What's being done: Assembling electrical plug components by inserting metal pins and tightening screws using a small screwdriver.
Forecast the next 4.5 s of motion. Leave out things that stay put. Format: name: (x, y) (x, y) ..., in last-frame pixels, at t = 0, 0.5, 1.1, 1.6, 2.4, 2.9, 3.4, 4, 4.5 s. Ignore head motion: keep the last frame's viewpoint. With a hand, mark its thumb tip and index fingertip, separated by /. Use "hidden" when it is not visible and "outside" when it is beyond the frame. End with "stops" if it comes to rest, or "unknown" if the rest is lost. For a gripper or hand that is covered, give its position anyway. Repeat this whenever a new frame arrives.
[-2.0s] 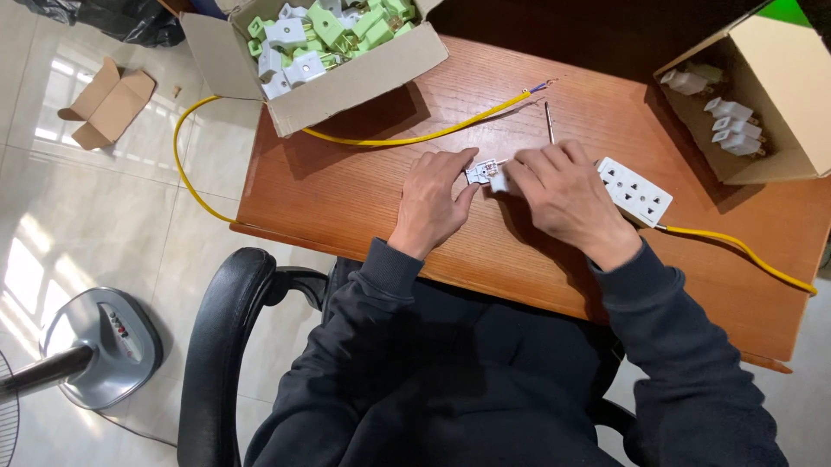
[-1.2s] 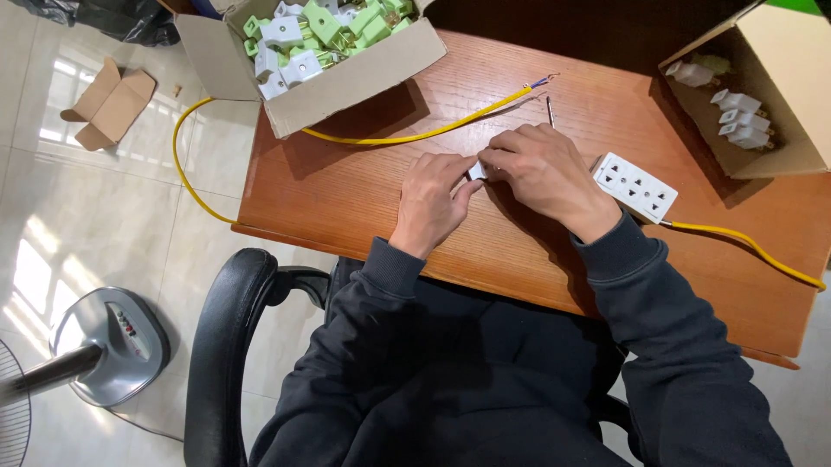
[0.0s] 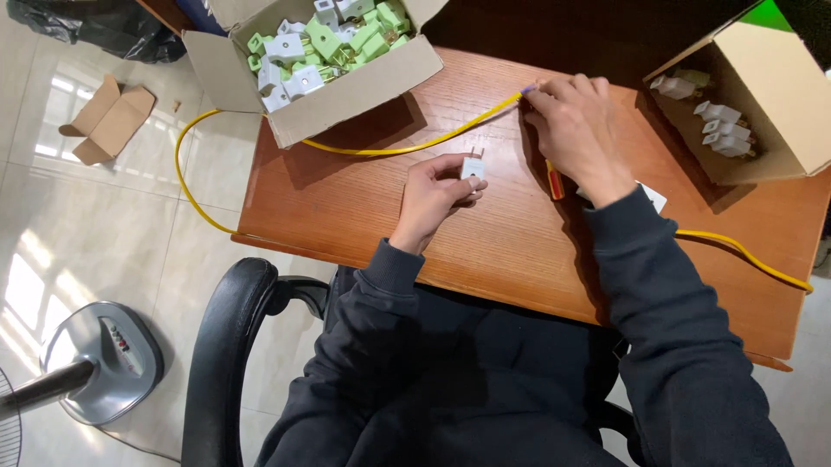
yellow and red screwdriver: (552, 171) (552, 171) (552, 171) (552, 171) (552, 171) (552, 171) (552, 171) (537, 149) (544, 188)
left hand: (482, 181)/(478, 163) (476, 172)/(481, 152) (480, 173)/(477, 155) (482, 172)/(480, 157) (464, 178)/(459, 162) (487, 196)/(480, 173) (487, 199)/(478, 180) (479, 185)/(471, 173) (480, 183)/(467, 171)
right hand: (531, 112)/(528, 94) (522, 93)/(516, 97) (489, 154)/(484, 155) (494, 159)/(484, 155) (504, 202)/(506, 202) (493, 176)/(488, 174) (498, 168)/(484, 175) (539, 188)/(539, 164) (556, 205)/(548, 200)

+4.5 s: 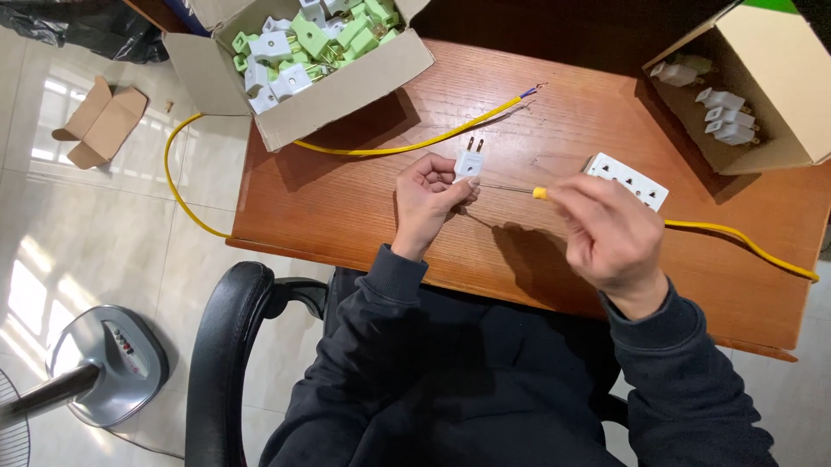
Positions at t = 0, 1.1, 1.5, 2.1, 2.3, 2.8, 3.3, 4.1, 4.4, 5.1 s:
right hand: (555, 202)/(546, 196) (507, 208)/(552, 166) (510, 209)/(554, 167) (522, 197)/(560, 189) (528, 198)/(562, 190) (528, 201)/(562, 191) (531, 196)/(553, 185) (530, 204)/(555, 190) (532, 204)/(548, 191) (530, 208)/(549, 211)

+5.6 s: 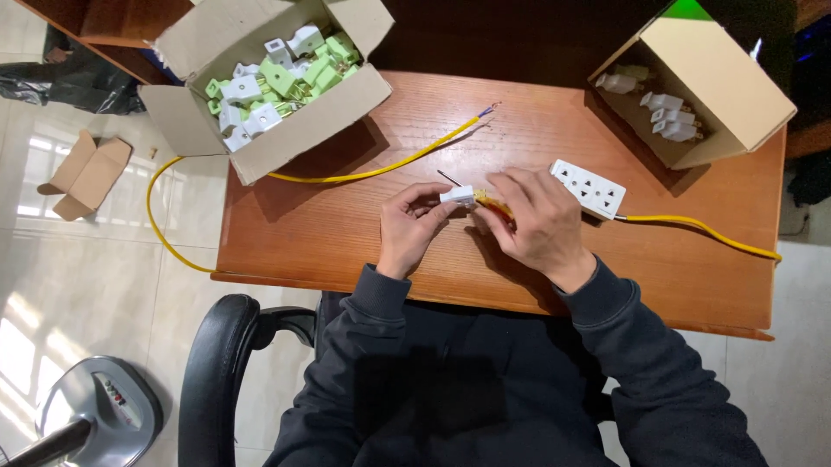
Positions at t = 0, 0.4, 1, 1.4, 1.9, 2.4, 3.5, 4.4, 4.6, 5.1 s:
white electrical plug: (458, 195) (500, 179) (622, 95) (640, 96) (665, 97) stops
yellow and red screwdriver: (480, 197) (480, 197) (480, 197) (480, 197) (480, 197) (480, 197) (480, 197) (480, 197) (480, 197) (501, 215)
green electrical plug: hidden hidden hidden hidden hidden hidden hidden (299, 55) (408, 140) (444, 173)
left hand: (457, 201)/(447, 179) (463, 211)/(457, 189) (461, 205)/(459, 191) (460, 204)/(459, 191) (458, 203)/(458, 192) (463, 205)/(464, 191) (314, 71)/(322, 49) (319, 51)/(305, 23) (438, 157)/(416, 132) (454, 175)/(454, 156)
right hand: (478, 206)/(489, 175) (514, 182)/(516, 174) (637, 103)/(631, 91) (633, 103)/(634, 103) (506, 232)/(503, 213) (492, 231)/(491, 200) (496, 224)/(494, 205) (496, 224)/(496, 200) (498, 223)/(497, 208) (524, 214)/(521, 217)

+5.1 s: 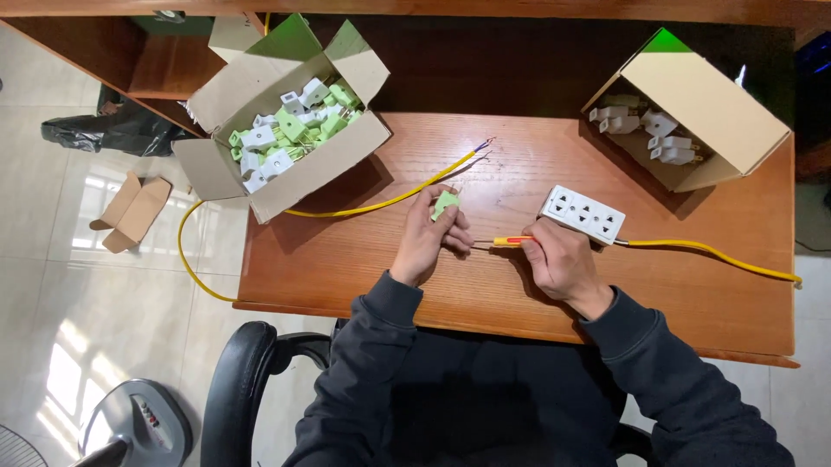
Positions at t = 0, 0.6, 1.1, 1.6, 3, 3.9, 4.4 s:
yellow and red screwdriver: (501, 243) (520, 229) (524, 221) (526, 226) (504, 243) (518, 245) (512, 245)
green electrical plug: (445, 204) (453, 204) (459, 206) (463, 209) (473, 218) stops
left hand: (454, 205)/(454, 188) (454, 213)/(454, 201) (452, 213)/(459, 192) (454, 214)/(455, 204) (476, 234)/(469, 223) (479, 241)/(470, 232) (479, 240)/(470, 230)
right hand: (524, 241)/(523, 243) (553, 228)/(543, 229) (557, 224)/(546, 219) (557, 233)/(550, 220) (509, 256)/(511, 251) (515, 255)/(516, 239) (520, 254)/(504, 230)

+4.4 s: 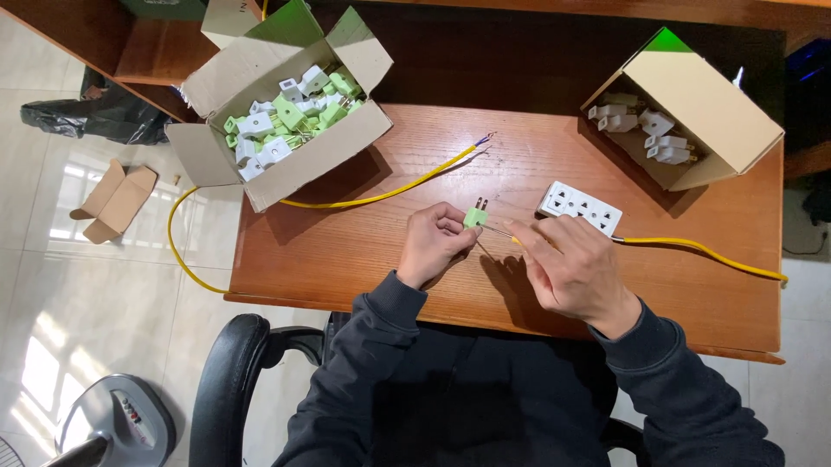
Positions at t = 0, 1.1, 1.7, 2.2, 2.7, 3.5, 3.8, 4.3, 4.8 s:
yellow and red screwdriver: (515, 239) (520, 235) (519, 236) (517, 235) (517, 237) (518, 238) (520, 236) (536, 226) (506, 229)
right hand: (523, 248)/(508, 223) (525, 242)/(522, 213) (519, 248)/(516, 218) (514, 247)/(508, 217) (525, 244)/(508, 220) (513, 251)/(510, 221) (517, 253)/(515, 215) (542, 235)/(535, 218) (496, 241)/(503, 217)

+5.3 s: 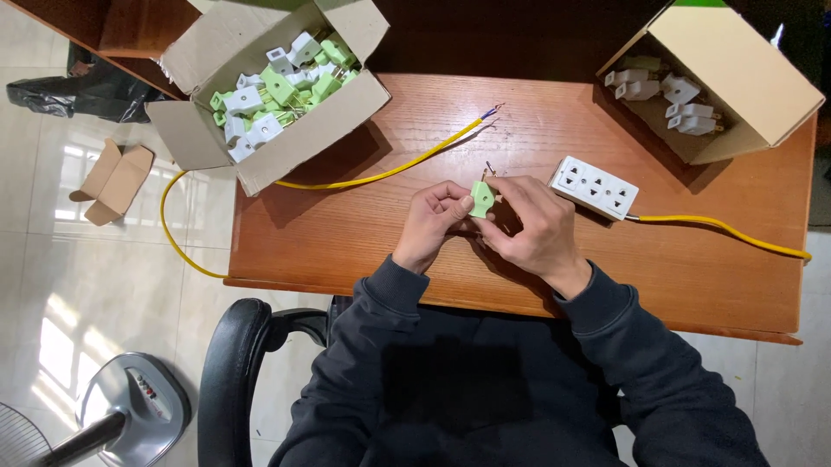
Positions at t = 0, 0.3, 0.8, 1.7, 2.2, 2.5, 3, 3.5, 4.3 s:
yellow and red screwdriver: (491, 170) (491, 170) (491, 170) (491, 170) (538, 196) (541, 206) (541, 217) (546, 212) (539, 217)
left hand: (476, 196)/(480, 195) (473, 200)/(480, 189) (469, 205)/(481, 189) (468, 204)/(480, 185) (464, 202)/(475, 181) (466, 204)/(477, 181) (475, 213)/(481, 188) stops
right hand: (472, 214)/(484, 179) (470, 216)/(485, 183) (472, 226)/(483, 188) (492, 217)/(504, 178) (557, 209)/(550, 192) (561, 220)/(550, 201) (553, 225)/(546, 206) (557, 201)/(557, 196) (546, 225)/(530, 195)

